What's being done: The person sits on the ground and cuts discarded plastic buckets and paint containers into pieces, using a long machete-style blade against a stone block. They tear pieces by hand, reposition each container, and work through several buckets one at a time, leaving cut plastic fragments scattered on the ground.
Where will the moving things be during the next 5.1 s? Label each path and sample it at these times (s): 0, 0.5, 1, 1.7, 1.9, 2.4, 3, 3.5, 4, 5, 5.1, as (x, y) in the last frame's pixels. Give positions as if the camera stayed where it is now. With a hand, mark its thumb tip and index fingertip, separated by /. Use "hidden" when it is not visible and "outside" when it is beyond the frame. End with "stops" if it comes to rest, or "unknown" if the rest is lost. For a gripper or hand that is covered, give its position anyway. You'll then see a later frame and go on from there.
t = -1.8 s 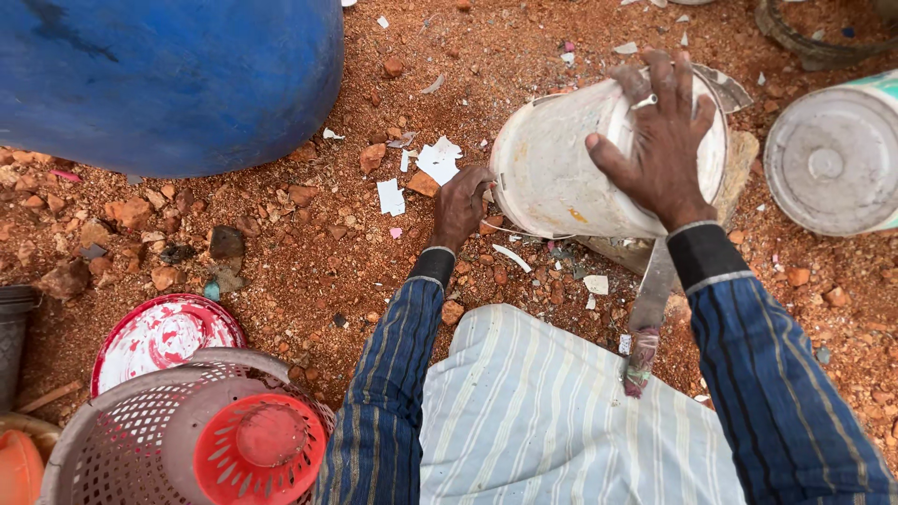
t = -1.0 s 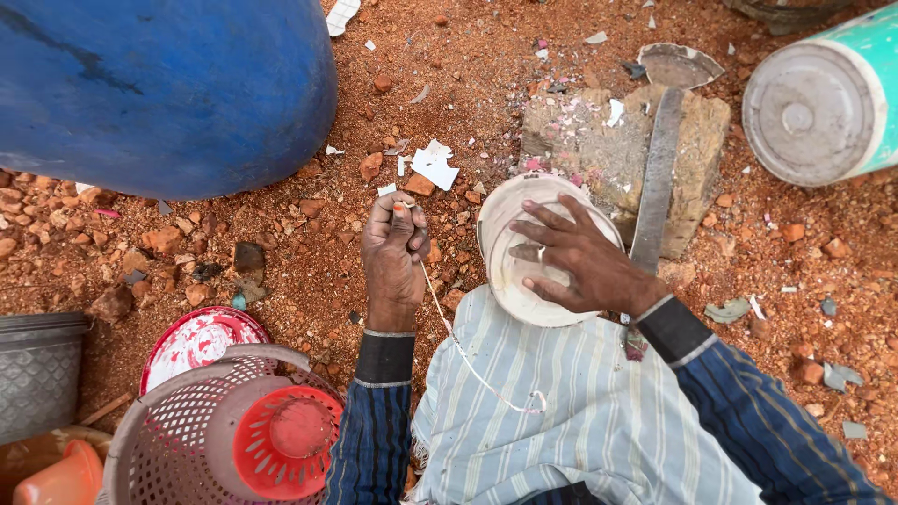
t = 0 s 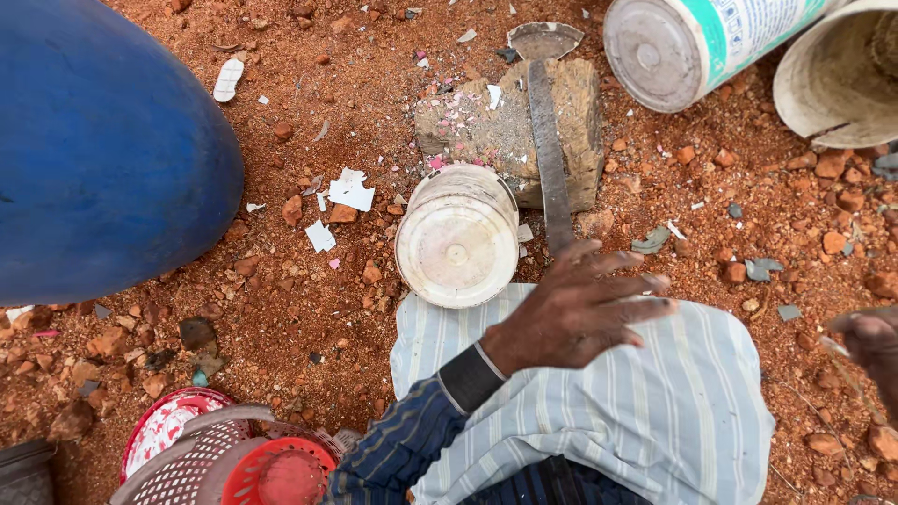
small white bucket with pink interior: (457, 238) (459, 244) (453, 75) (480, 39) (473, 45) (520, 62) (514, 28) (486, 35) (493, 44) (471, 31) (469, 28)
long machete: (550, 168) (550, 168) (573, 170) (554, 181) (548, 199) (672, 177) (672, 168) (661, 71) (547, 197) (736, 73) (715, 73)
left hand: (625, 342)/(651, 310) (437, 166)/(439, 168) (470, 124)/(454, 82) (483, 100)/(471, 43) (471, 93)/(454, 67) (471, 25)/(449, 21) (491, 45)/outside (481, 65)/(482, 43) (486, 122)/(477, 83) (500, 49)/(482, 30) (500, 60)/(489, 42)
right hand: (813, 303)/(807, 327) (584, 275)/(611, 260) (591, 278)/(594, 277) (574, 262)/(582, 274) (575, 289)/(582, 294) (727, 300)/(739, 308) (665, 333)/(667, 322) (656, 271)/(639, 282) (565, 279)/(572, 292) (614, 262)/(598, 272) (612, 270)/(597, 283)

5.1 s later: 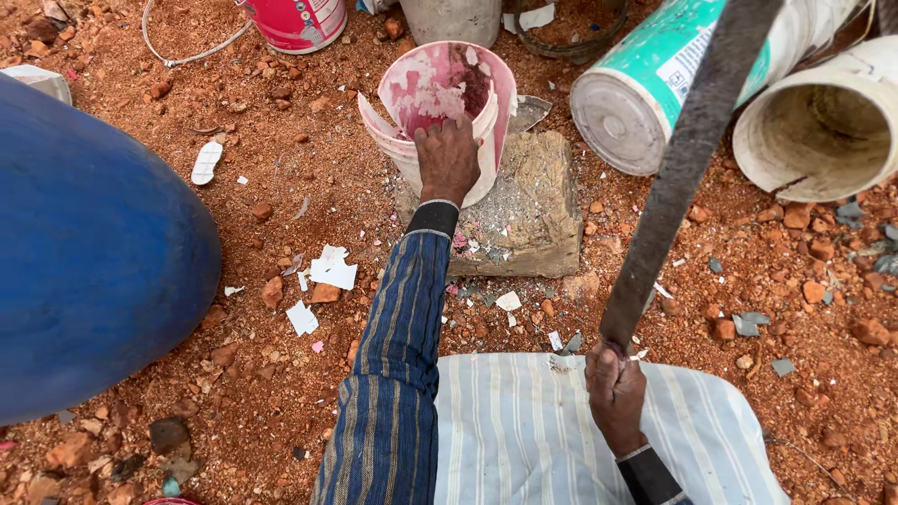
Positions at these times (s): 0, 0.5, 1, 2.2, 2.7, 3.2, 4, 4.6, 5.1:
small white bucket with pink interior: (441, 119) (404, 169) (398, 164) (394, 175) (398, 183) (386, 196) (394, 169) (398, 180) (299, 113)
long machete: (685, 168) (567, 258) (530, 230) (519, 244) (529, 263) (537, 244) (535, 247) (532, 302) (577, 269)
left hand: (473, 145)/(461, 130) (357, 173)/(346, 170) (346, 167)/(331, 170) (398, 176)/(380, 154) (394, 188)/(375, 162) (394, 213)/(371, 183) (355, 205)/(328, 205) (350, 231)/(331, 225) (261, 188)/(219, 168)
right hand: (606, 354)/(592, 365) (588, 386)/(591, 384) (584, 294)/(592, 310) (573, 329)/(584, 337) (578, 332)/(594, 348) (607, 341)/(616, 341) (573, 358)/(588, 374) (574, 371)/(581, 396) (571, 389)/(578, 409)

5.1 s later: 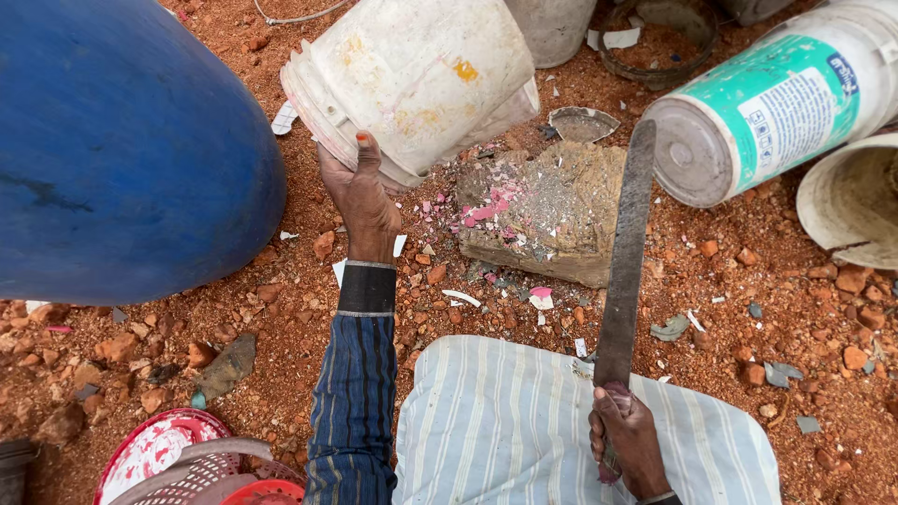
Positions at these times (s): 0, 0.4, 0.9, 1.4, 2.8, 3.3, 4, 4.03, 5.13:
small white bucket with pink interior: (414, 81) (445, 148) (449, 174) (542, 211) (521, 205) (512, 158) (556, 198) (560, 200) (551, 218)
long machete: (624, 281) (588, 272) (605, 204) (626, 265) hidden (621, 366) (727, 345) (726, 338) (658, 337)
left hand: (369, 140)/(332, 118) (352, 199)/(372, 189) (363, 219)/(377, 221) (477, 215)/(461, 224) (455, 220)/(438, 233) (463, 216)/(453, 205) (508, 234)/(521, 223) (507, 233)/(522, 223) (500, 252)/(467, 231)
right hand: (597, 392)/(599, 413) (589, 395)/(586, 409) (617, 372)/(617, 365) (624, 359)/(624, 380) (591, 341)/(597, 355) (646, 475)/(648, 501) (709, 453)/(699, 473) (706, 444)/(695, 463) (673, 464)/(681, 468)

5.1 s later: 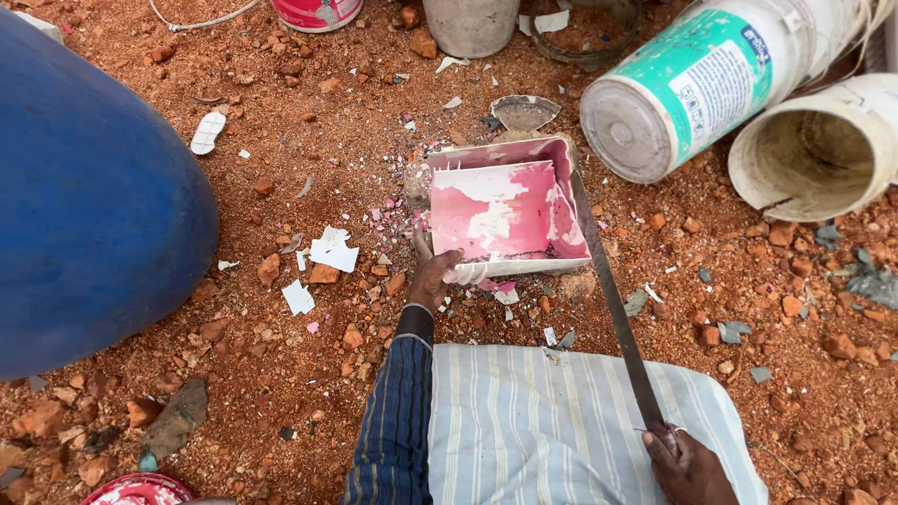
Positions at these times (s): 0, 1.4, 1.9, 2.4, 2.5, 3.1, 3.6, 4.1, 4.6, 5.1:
long machete: (620, 316) (529, 80) (697, 271) outside outside outside (811, 428) (785, 371) (701, 294) (505, 248)
cracked white bucket with blue label: (817, 151) (817, 151) (817, 151) (817, 151) (817, 151) (683, 255) (603, 316) (579, 316) (435, 120) (374, 151)
bent white and rusty wire handle: hidden hidden hidden hidden hidden hidden (670, 263) (588, 217) (481, 232) (431, 242)
right hand: (649, 436)/(655, 437) (554, 292)/(551, 301) (660, 385)/(654, 386) outside outside outside outside outside (681, 445)/(674, 446) (564, 354)/(567, 352)

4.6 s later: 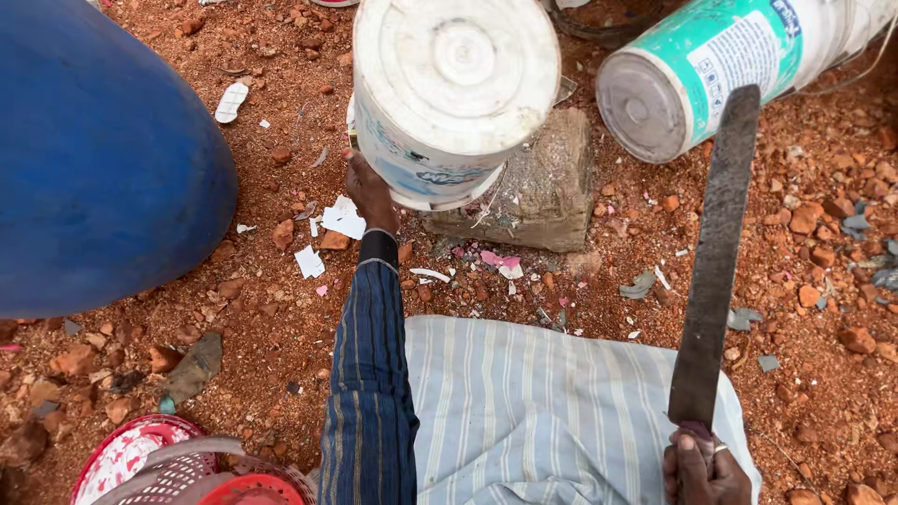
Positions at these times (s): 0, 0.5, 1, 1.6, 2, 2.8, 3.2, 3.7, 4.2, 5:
long machete: (711, 281) (498, 220) (508, 202) (484, 203) (515, 207) (527, 244) (557, 269) stops
cracked white bucket with blue label: (449, 98) (382, 126) (374, 128) (371, 127) (372, 133) (459, 104) (482, 148) (458, 217) (471, 213) (443, 223)
bent white and rusty wire handle: (485, 210) (438, 221) (437, 219) (436, 218) (437, 222) (430, 191) (425, 165) (503, 250) (576, 328) (593, 335)
left hand: (347, 152)/(372, 149) (314, 160)/(338, 171) (313, 163)/(340, 175) (313, 167)/(341, 177) (314, 175)/(342, 182) (378, 171)/(381, 165) (430, 183)/(418, 167) (434, 237)/(436, 224) (428, 259)/(424, 239) (434, 319)/(437, 287)
right hand: (683, 439)/(675, 440) (564, 339)/(569, 337) (570, 317)/(577, 331) (551, 319)/(551, 351) (577, 312)/(585, 328) (554, 333)/(545, 350) (529, 280)/(513, 288) (556, 292)/(555, 290) (625, 283)/(628, 269) (659, 281)/(656, 266)

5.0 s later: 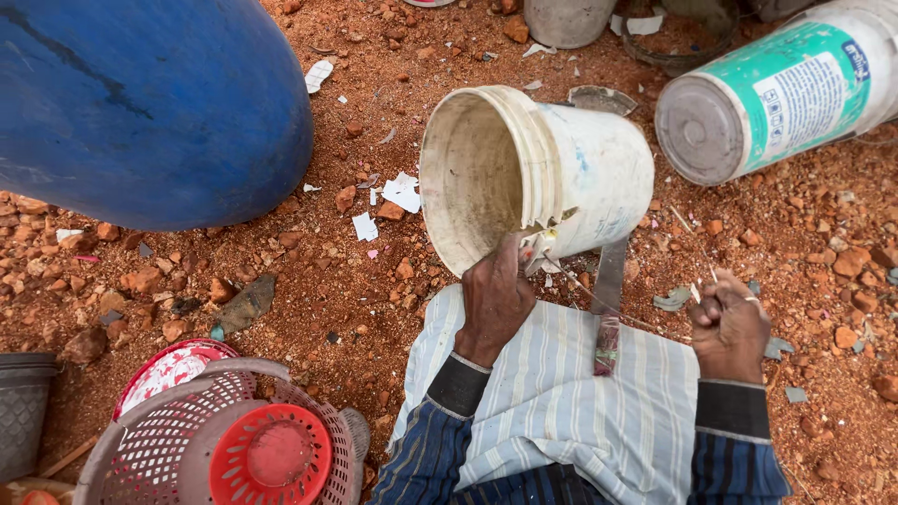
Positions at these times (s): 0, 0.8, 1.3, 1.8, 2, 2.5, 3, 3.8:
long machete: (610, 274) (610, 274) (610, 274) (610, 274) (610, 274) (610, 274) (626, 243) (888, 237)
cracked white bucket with blue label: (533, 180) (505, 191) (577, 287) (577, 287) (577, 287) (564, 297) (542, 174) (552, 88)
bent white and rusty wire handle: (638, 321) (688, 195) (677, 455) (723, 403) (672, 385) hidden hidden hidden
left hand: (514, 260)/(524, 229) (535, 231)/(544, 214) (633, 341)/(624, 297) (662, 306)/(657, 319) (668, 326)/(682, 341) (530, 375)/(537, 359) (515, 221)/(524, 211) (527, 123)/(538, 116)
right hand: (710, 276)/(709, 263) (720, 240)/(710, 220) (670, 348)/(669, 316) (728, 315)/(686, 302) (733, 314)/(694, 319) (804, 416)/(808, 417) (602, 324)/(614, 327) (740, 284)/(721, 282)

